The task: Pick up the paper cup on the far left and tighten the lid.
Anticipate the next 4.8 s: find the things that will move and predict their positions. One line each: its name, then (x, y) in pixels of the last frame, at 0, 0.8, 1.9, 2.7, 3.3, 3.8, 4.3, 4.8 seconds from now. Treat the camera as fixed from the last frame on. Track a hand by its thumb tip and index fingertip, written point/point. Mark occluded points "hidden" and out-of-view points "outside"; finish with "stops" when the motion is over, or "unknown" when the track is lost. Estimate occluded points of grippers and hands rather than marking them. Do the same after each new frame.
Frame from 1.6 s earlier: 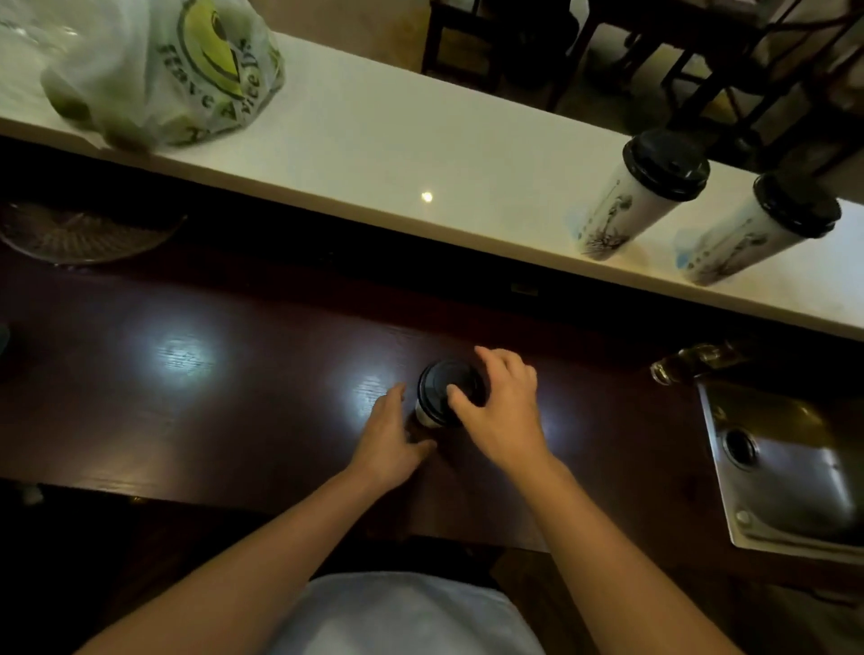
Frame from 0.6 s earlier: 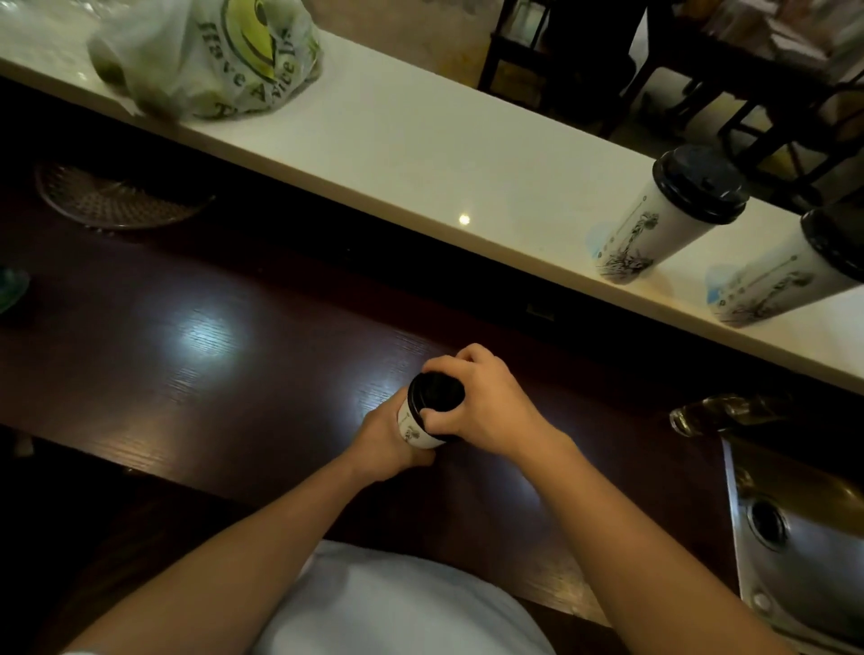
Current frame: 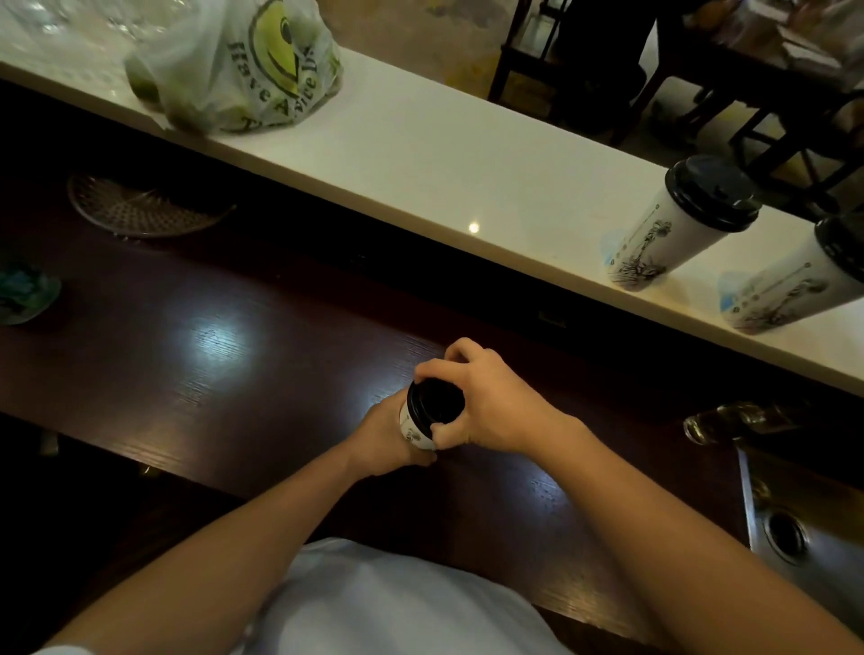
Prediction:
white paper cup with black lid: (429, 413) (433, 409) (430, 397) (436, 397) (435, 395) stops
left hand: (431, 462)/(436, 415) (434, 452)/(430, 403) (426, 437)/(425, 381) (401, 369)/(419, 378) (404, 369)/(409, 351) (402, 375)/(419, 358) (397, 364)/(405, 369) (397, 366)/(399, 361)
right hand: (432, 437)/(415, 373) (417, 392)/(431, 365) (467, 388)/(456, 380) (471, 383)/(450, 378) (475, 374)/(457, 384) (470, 389)/(456, 385) (465, 382)/(448, 379) (467, 376)/(446, 379)

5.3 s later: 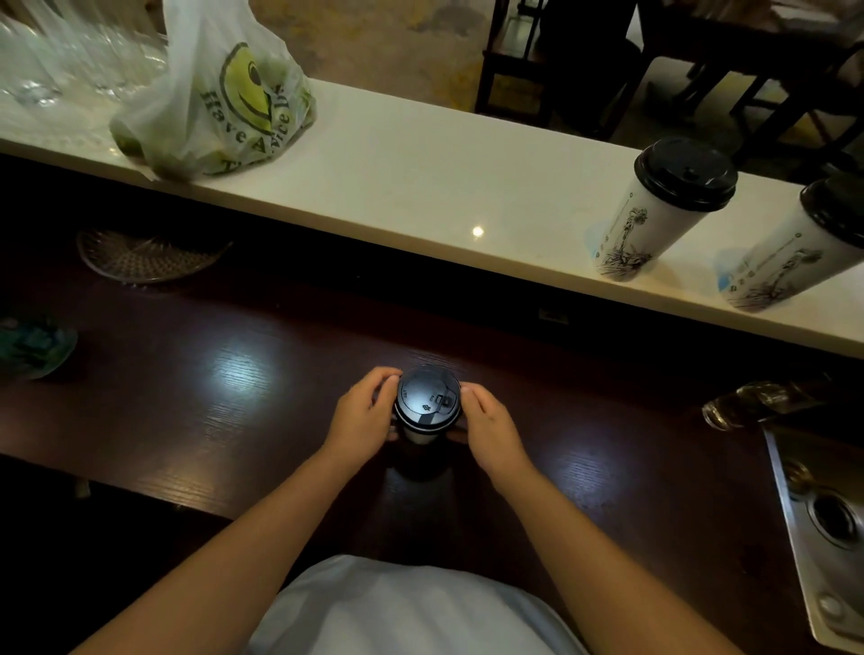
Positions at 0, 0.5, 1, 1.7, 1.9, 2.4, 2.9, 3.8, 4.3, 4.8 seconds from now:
white paper cup with black lid: (427, 402) (409, 423) (433, 404) (482, 335) (484, 318) (496, 331) (501, 292) (445, 354) (465, 263) (481, 180)
left hand: (394, 378)/(407, 380) (411, 375)/(427, 385) (368, 388)/(342, 384) (369, 461)/(318, 414) (369, 461)/(318, 414) (371, 462)/(319, 414) (371, 462)/(320, 414) (422, 413)/(393, 362) (468, 306)/(457, 260) (469, 236)/(465, 176)
right hand: (461, 387)/(438, 391) (424, 459)/(410, 388) (440, 452)/(435, 375) (477, 370)/(446, 320) (464, 361)/(452, 315) (486, 379)/(462, 339) (486, 329)/(464, 262) (431, 389)/(451, 330) (467, 302)/(474, 258) (488, 221)/(493, 182)

